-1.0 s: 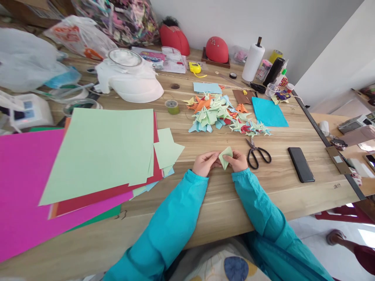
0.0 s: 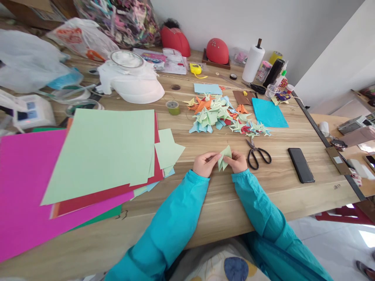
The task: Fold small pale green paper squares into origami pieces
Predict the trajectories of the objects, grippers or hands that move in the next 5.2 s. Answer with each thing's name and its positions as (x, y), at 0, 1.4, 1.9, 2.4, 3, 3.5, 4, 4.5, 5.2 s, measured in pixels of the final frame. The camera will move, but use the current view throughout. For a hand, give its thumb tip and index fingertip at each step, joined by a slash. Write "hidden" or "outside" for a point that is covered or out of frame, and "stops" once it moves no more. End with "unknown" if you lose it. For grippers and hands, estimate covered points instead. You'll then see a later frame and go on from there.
pale green folded origami paper: (225, 157) (223, 164) (221, 166) (220, 169) (218, 169) (219, 168) (219, 168) (220, 165) (224, 162)
left hand: (222, 155)/(220, 155) (222, 161)/(222, 158) (221, 160)/(222, 159) (222, 161)/(221, 161) (214, 154)/(215, 161) (220, 160)/(220, 159) (212, 151)/(213, 153) (220, 159)/(219, 160) (222, 160)/(221, 156)
right hand: (222, 157)/(225, 156) (219, 161)/(222, 160) (216, 166)/(220, 163) (216, 167)/(220, 164) (217, 167)/(218, 165) (216, 167)/(220, 164) (217, 168)/(218, 164) (215, 168)/(219, 164) (220, 161)/(223, 160)

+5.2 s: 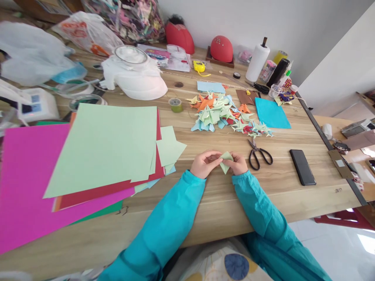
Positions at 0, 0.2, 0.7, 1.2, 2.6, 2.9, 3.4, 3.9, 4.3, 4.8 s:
pale green folded origami paper: (226, 162) (222, 160) (218, 157) (220, 163) (216, 166) (214, 168) (216, 166) (215, 167) (218, 160) (219, 158)
left hand: (223, 159)/(223, 155) (223, 159)/(221, 156) (220, 156)/(216, 153) (222, 160)/(220, 157) (221, 158)/(219, 163) (215, 152)/(215, 156) (221, 157)/(217, 161) (217, 153)/(217, 161) (221, 158)/(220, 157) (220, 158)/(218, 160)
right hand: (221, 160)/(225, 160) (222, 159)/(222, 159) (225, 156)/(222, 157) (219, 160)/(221, 161) (217, 164)/(220, 164) (216, 167)/(219, 167) (217, 165)/(220, 164) (216, 166)/(219, 165) (220, 159)/(221, 158) (216, 164)/(217, 165)

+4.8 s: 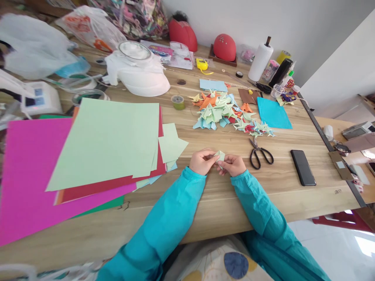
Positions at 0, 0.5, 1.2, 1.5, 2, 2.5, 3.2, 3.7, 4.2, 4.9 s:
pale green folded origami paper: (220, 156) (219, 156) (220, 156) (218, 156) (215, 158) (214, 159) (214, 159) (213, 158) (220, 154) (220, 153)
left hand: (222, 156)/(219, 158) (220, 154)/(217, 156) (220, 155)/(219, 154) (219, 154)/(217, 152) (222, 155)/(217, 163) (220, 151)/(219, 161) (223, 155)/(218, 162) (221, 155)/(215, 163) stops
right hand: (218, 162)/(219, 163) (218, 165)/(217, 161) (218, 165)/(216, 163) (216, 171)/(214, 161) (214, 166)/(217, 169) (211, 167)/(217, 170) (213, 165)/(220, 172) (210, 168)/(219, 172) (217, 162)/(218, 166) (219, 161)/(217, 164)

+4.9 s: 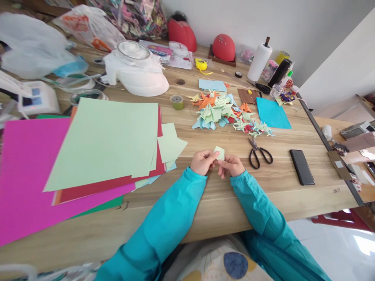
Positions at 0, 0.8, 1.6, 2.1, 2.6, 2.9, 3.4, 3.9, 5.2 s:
pale green folded origami paper: (219, 153) (218, 151) (218, 153) (220, 153) (220, 153) (217, 156) (212, 159) (212, 157) (220, 151)
left hand: (220, 152)/(215, 163) (221, 152)/(213, 162) (218, 152)/(211, 163) (223, 155)/(214, 164) (218, 150)/(214, 163) (222, 156)/(216, 163) (211, 147)/(209, 159) (222, 158)/(215, 164) (218, 155)/(221, 144)
right hand: (218, 161)/(217, 164) (219, 156)/(219, 165) (218, 160)/(218, 167) (219, 159)/(219, 165) (219, 159)/(218, 166) (216, 163)/(217, 169) (212, 164)/(217, 176) (210, 166)/(216, 176) (225, 154)/(224, 168)

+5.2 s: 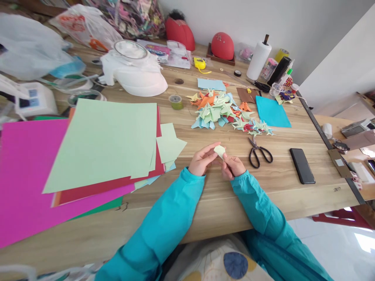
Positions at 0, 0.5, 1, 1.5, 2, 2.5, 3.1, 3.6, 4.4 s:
left hand: (218, 154)/(220, 143) (214, 149)/(219, 145) (221, 157)/(224, 149) (222, 163)/(224, 150) (223, 166)/(223, 147) (219, 158)/(222, 150) (221, 157)/(219, 152) (221, 157)/(217, 151) (221, 157)/(216, 151)
right hand: (225, 153)/(224, 168) (225, 152)/(224, 166) (226, 149)/(228, 164) (225, 150)/(228, 162) (225, 152)/(227, 161) (224, 152)/(228, 162) (222, 154)/(227, 162) (221, 156)/(223, 156) (220, 163)/(222, 155)

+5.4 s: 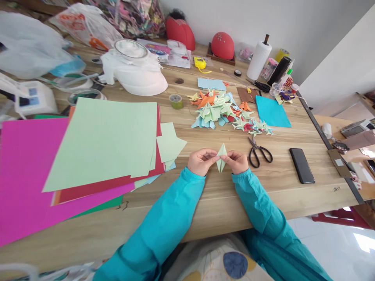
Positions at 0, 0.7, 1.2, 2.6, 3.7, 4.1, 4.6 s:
pale green folded origami paper: (221, 157) (217, 163) (216, 165) (218, 156) (221, 157) (221, 156) (219, 163)
left hand: (222, 158)/(218, 154) (223, 159)/(221, 156) (217, 150)/(218, 152) (222, 155)/(219, 158) stops
right hand: (221, 157)/(223, 159) (215, 165)/(222, 165) (214, 166)/(221, 165) (223, 153)/(223, 159) (224, 154)/(226, 159) (224, 153)/(225, 159) (219, 158)/(224, 163)

